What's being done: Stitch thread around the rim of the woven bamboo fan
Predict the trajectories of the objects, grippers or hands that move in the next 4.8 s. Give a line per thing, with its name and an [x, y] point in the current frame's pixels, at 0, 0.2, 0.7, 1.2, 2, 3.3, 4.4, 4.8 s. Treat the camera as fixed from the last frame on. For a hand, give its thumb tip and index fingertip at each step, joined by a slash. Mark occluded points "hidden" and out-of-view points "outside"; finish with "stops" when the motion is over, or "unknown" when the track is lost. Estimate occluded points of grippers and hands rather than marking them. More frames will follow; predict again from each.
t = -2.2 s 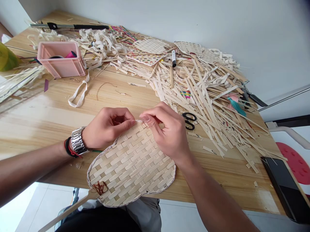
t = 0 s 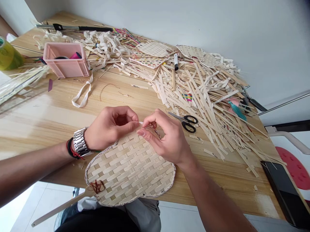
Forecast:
woven bamboo fan: [130, 168] [130, 168] [131, 169] [131, 169] [131, 172] [129, 205] [131, 173] [130, 173]
needle with brown thread: [153, 129] [149, 126] [144, 121] [144, 122] [165, 115] [177, 133] [150, 132] [153, 132]
left hand: [141, 125]/[137, 126] [140, 125]/[138, 126] [142, 127]/[140, 130] [142, 128]/[140, 129] [143, 130]/[139, 133] [142, 142]/[136, 145] [142, 129]/[138, 134] [142, 131]/[138, 134]
right hand: [139, 131]/[145, 130] [138, 128]/[145, 119] [148, 120]/[139, 118] [148, 119]/[158, 109] [190, 97]/[206, 94] [250, 92]/[270, 103] [152, 134]/[152, 133] [155, 130]/[154, 132]

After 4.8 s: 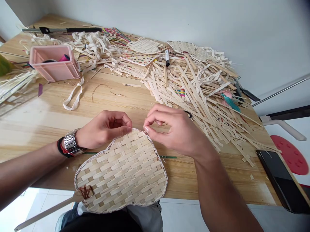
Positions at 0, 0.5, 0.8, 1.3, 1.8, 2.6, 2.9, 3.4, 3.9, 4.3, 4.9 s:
woven bamboo fan: [123, 173] [123, 174] [123, 174] [121, 177] [120, 196] [127, 170] [131, 175] [131, 172] [129, 169] [128, 166] [128, 161]
needle with brown thread: [144, 130] [141, 132] [144, 132] [174, 130] [206, 136] [144, 111] [143, 119] [137, 125] [140, 122] [133, 122] [141, 117]
left hand: [133, 129]/[130, 133] [133, 130]/[129, 134] [134, 131]/[130, 135] [134, 132]/[130, 135] [138, 142]/[133, 145] [135, 125]/[131, 129] [135, 131]/[134, 129] [135, 130]/[133, 131] [135, 128]/[131, 129] [131, 121]/[128, 125] [134, 123]/[132, 130]
right hand: [147, 128]/[145, 130] [148, 130]/[145, 134] [147, 127]/[145, 130] [201, 97]/[185, 98] outside [143, 107]/[144, 109] [142, 116]/[142, 115] [138, 123]/[138, 124] [141, 121]/[140, 116] [135, 124]/[134, 120] [143, 117]/[142, 115]

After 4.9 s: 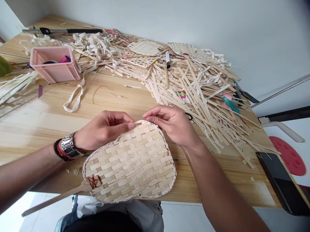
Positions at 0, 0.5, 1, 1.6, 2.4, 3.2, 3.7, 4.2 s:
woven bamboo fan: [131, 164] [129, 168] [129, 169] [129, 170] [130, 173] [128, 171] [129, 171] [131, 173]
needle with brown thread: [143, 119] [143, 124] [144, 124] [143, 125] [141, 125] [138, 126] [137, 126] hidden
right hand: [146, 119]/[144, 118] [145, 123]/[144, 124] [145, 122]/[144, 122] [144, 125]/[143, 117] [142, 126]/[147, 122] [138, 128]/[139, 129] [139, 128]/[140, 130] [138, 125]/[139, 130]

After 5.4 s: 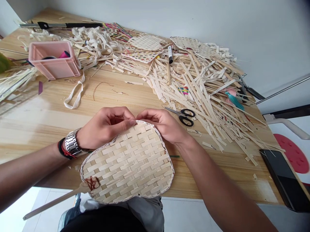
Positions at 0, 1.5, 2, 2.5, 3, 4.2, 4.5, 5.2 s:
needle with brown thread: hidden [165, 133] [175, 131] [183, 130] [141, 119] [133, 122] [135, 120] [142, 120]
left hand: [136, 122]/[133, 129] [134, 124]/[129, 128] [131, 120]/[127, 125] [134, 121]/[131, 124] [134, 122]/[132, 124] [132, 122]/[131, 124] [133, 120]/[131, 122] [135, 121]/[133, 123]
right hand: [138, 123]/[136, 122] [204, 81]/[205, 92] unknown

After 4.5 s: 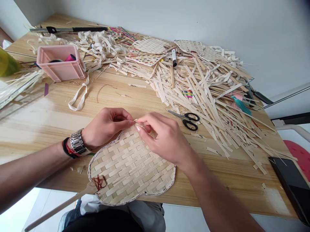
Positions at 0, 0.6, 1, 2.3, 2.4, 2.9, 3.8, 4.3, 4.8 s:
woven bamboo fan: [132, 166] [133, 167] [133, 172] [130, 174] [130, 174] [130, 176] [132, 190] [131, 173] [135, 168]
needle with brown thread: [139, 124] [145, 124] hidden [150, 117] [151, 117] [162, 114] [184, 129] [168, 136] [146, 123]
left hand: [136, 123]/[133, 125] [138, 124]/[136, 126] [140, 128]/[139, 131] [140, 131]/[137, 134] [140, 131]/[137, 134] [139, 131]/[136, 134] [138, 136]/[135, 137] [140, 130]/[138, 129] [141, 128]/[137, 132]
right hand: [141, 126]/[139, 127] [139, 127]/[140, 114] [137, 127]/[136, 127] [156, 107]/[163, 97] [157, 105]/[164, 95] [190, 90]/[203, 80] [296, 100]/[281, 111] [158, 113]/[157, 113] [146, 125]/[147, 126]

